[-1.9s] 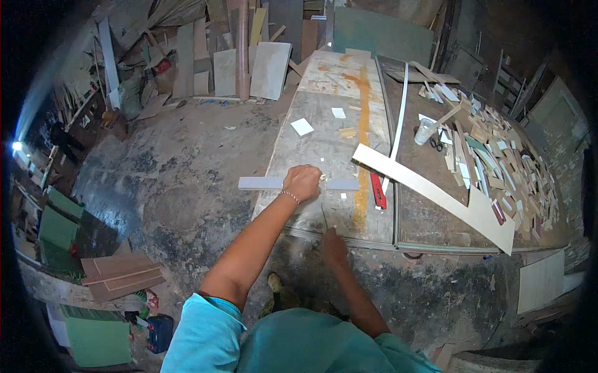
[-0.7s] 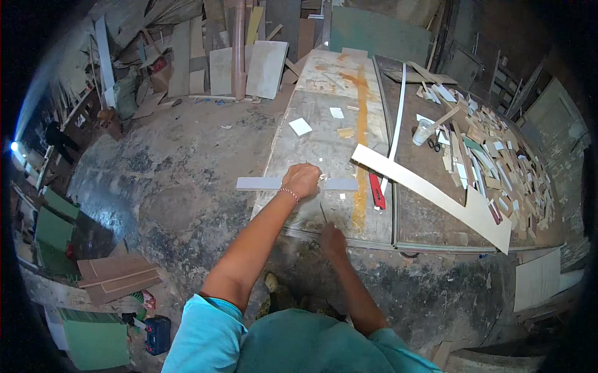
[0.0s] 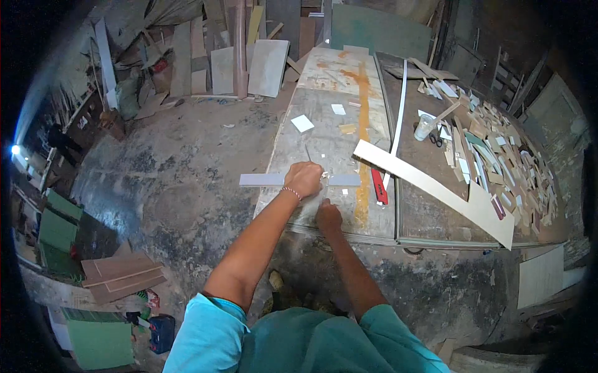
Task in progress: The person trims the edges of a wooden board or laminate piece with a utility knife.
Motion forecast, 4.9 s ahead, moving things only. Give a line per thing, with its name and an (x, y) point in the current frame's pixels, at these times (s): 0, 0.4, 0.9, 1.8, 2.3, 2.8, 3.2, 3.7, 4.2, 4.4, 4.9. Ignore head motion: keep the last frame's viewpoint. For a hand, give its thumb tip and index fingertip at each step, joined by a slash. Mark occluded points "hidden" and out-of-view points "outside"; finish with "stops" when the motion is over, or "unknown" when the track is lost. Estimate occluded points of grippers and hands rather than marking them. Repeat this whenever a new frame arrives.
small pale wooden board: (309, 185) (309, 181) (310, 180) (307, 185) (308, 186) (317, 199) (310, 187) stops
thin hacksaw blade: (316, 173) (315, 180) (317, 181) (323, 202) (323, 187) (322, 184) (327, 207) (324, 198) (321, 192) (326, 209) (326, 207)
left hand: (315, 184)/(313, 178) (318, 183)/(314, 175) (316, 181)/(314, 174) (313, 183)/(313, 177) (317, 189)/(312, 176) (325, 192)/(325, 188) (318, 188)/(315, 180) stops
right hand: (321, 205)/(325, 206) (325, 213)/(328, 214) (324, 215)/(327, 216) (326, 230)/(331, 231) (323, 211)/(326, 212) (325, 218)/(329, 220) (332, 235)/(337, 236) (328, 226)/(331, 228) (326, 223)/(331, 224) (328, 237)/(333, 238) (328, 236)/(333, 238)

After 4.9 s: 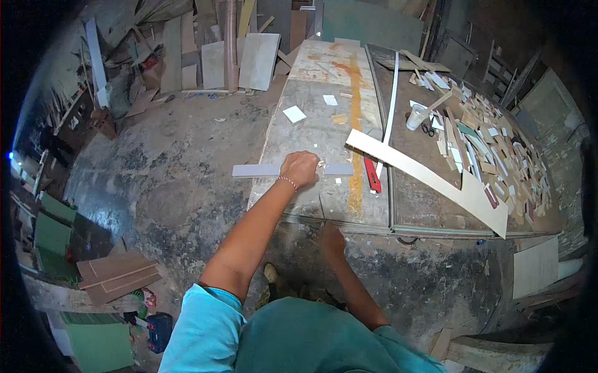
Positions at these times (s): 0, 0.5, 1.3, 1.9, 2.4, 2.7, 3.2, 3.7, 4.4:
small pale wooden board: (305, 175) (305, 173) (304, 169) (304, 170) (304, 170) (303, 171) (304, 171) (304, 172) (308, 156)
left hand: (313, 176)/(310, 169) (312, 176)/(311, 168) (311, 170)/(308, 162) (314, 172)/(308, 165) (311, 169)/(309, 164) (315, 170)/(310, 162) (310, 168)/(308, 162) (315, 166)/(312, 154) (303, 168)/(298, 163)
right hand: (322, 225)/(328, 227) (326, 221)/(330, 223) (321, 218)/(326, 217) (323, 222)/(328, 220) (321, 231)/(325, 229) (325, 226)/(330, 227) (321, 211)/(327, 213) (328, 221)/(332, 225) (328, 215)/(332, 219)

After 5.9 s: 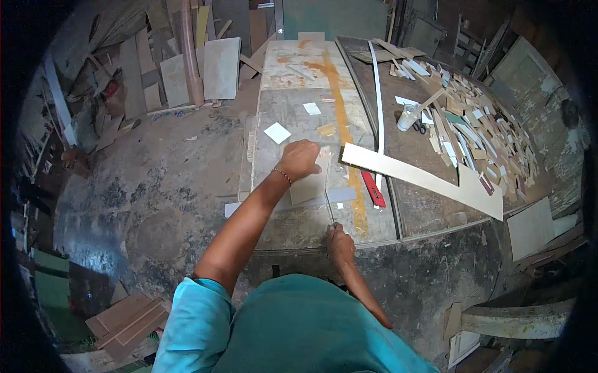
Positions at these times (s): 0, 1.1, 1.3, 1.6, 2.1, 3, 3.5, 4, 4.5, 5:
small pale wooden board: (308, 176) (315, 198) (318, 223) (321, 233) (320, 234) (327, 238) (330, 248) (326, 230) (325, 233) (332, 236)
thin hacksaw blade: (328, 201) (324, 181) (324, 199) (322, 207) (329, 223) (327, 217) (334, 217) (333, 222) (338, 234) (335, 219)
left hand: (316, 172)/(313, 152) (319, 188)/(325, 180) (323, 212)/(331, 204) (324, 223)/(327, 219) (320, 226)/(319, 223) (326, 230)/(325, 226) (333, 239)/(333, 237) (325, 220)/(326, 217) (324, 225)/(324, 221) (329, 226)/(328, 221)
right hand: (332, 228)/(337, 228) (329, 217)/(335, 221) (331, 239)/(336, 242) (333, 248)/(337, 247) (337, 263)/(340, 259) (338, 251)/(340, 251) (335, 250)/(337, 248) (336, 261)/(340, 259) (345, 265)/(349, 263) (342, 257)/(345, 256)

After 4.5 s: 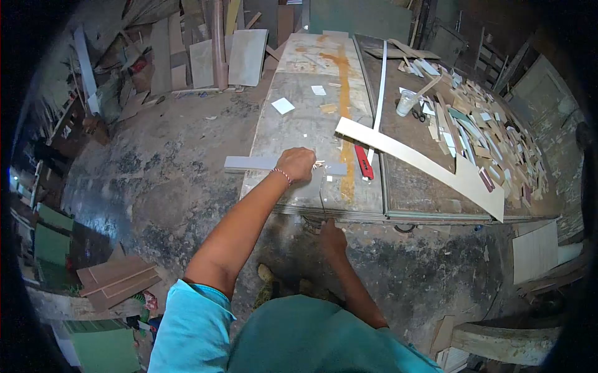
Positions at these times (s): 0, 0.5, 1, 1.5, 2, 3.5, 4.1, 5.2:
small pale wooden board: (303, 178) (309, 183) (307, 189) (305, 177) (303, 173) (303, 184) (290, 194) (285, 186)
thin hacksaw blade: (320, 192) (320, 178) (320, 171) (325, 181) (324, 179) (314, 174) (303, 172) (297, 169)
left hand: (302, 170)/(303, 168) (307, 172)/(307, 169) (309, 176)/(310, 176) (308, 174)/(304, 165) (309, 161)/(270, 132) (296, 176)/(276, 148) (294, 183)/(294, 180) (289, 179)/(286, 173)
right hand: (324, 224)/(329, 225) (322, 217)/(326, 217) (323, 204)/(324, 207) (325, 207)/(329, 212) (324, 206)/(326, 213) (320, 209)/(325, 213) (308, 208)/(312, 210) (304, 208)/(309, 208)

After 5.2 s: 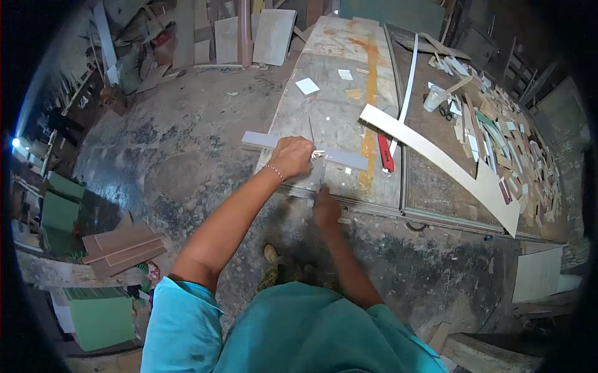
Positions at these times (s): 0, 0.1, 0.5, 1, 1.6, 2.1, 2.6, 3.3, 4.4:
small pale wooden board: (302, 168) (301, 170) (302, 164) (304, 170) (304, 165) (305, 147) (318, 131) (335, 131) (319, 145)
thin hacksaw blade: (316, 152) (317, 154) (315, 161) (321, 156) (316, 155) (326, 157) (337, 139) (352, 139) (339, 126)
left hand: (307, 161)/(304, 155) (306, 164)/(303, 157) (305, 161)/(303, 154) (309, 164)/(306, 158) (312, 160)/(308, 148) (305, 147)/(281, 136) (314, 126)/(304, 126) (327, 139)/(314, 137) (305, 138)/(307, 134)
right hand: (319, 193)/(324, 194) (319, 196)/(324, 195) (321, 200)/(327, 201) (319, 195)/(324, 197) (324, 192)/(328, 196) (324, 185)/(329, 191) (331, 169)/(335, 177) (344, 164)/(347, 175) (334, 157)/(341, 161)

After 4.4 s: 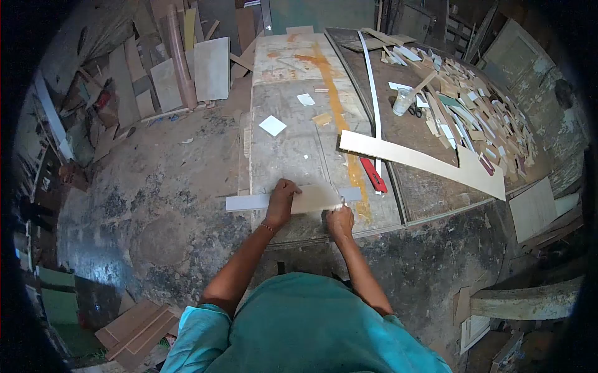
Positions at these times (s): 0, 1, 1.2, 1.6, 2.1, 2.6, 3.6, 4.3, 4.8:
small pale wooden board: (314, 197) (328, 218) (327, 218) (308, 219) (308, 242) (285, 210) (311, 229) (309, 226) (309, 224)
thin hacksaw blade: (326, 168) (346, 136) (343, 136) (308, 178) (308, 210) (292, 200) (309, 196) (310, 195) (318, 210)
left hand: (296, 194)/(298, 189) (321, 216)/(315, 200) (319, 215)/(315, 200) (286, 213)/(292, 213) (285, 241)/(295, 238) (273, 224)/(285, 218) (322, 225)/(298, 189) (315, 220)/(307, 212) (315, 216)/(308, 210)
right hand: (331, 202)/(338, 203) (337, 207)/(330, 203) (336, 208)/(328, 203) (326, 224)/(332, 224) (329, 253)/(334, 252) (322, 225)/(327, 224) (325, 235)/(330, 234) (325, 235)/(327, 232) (332, 253)/(337, 252)

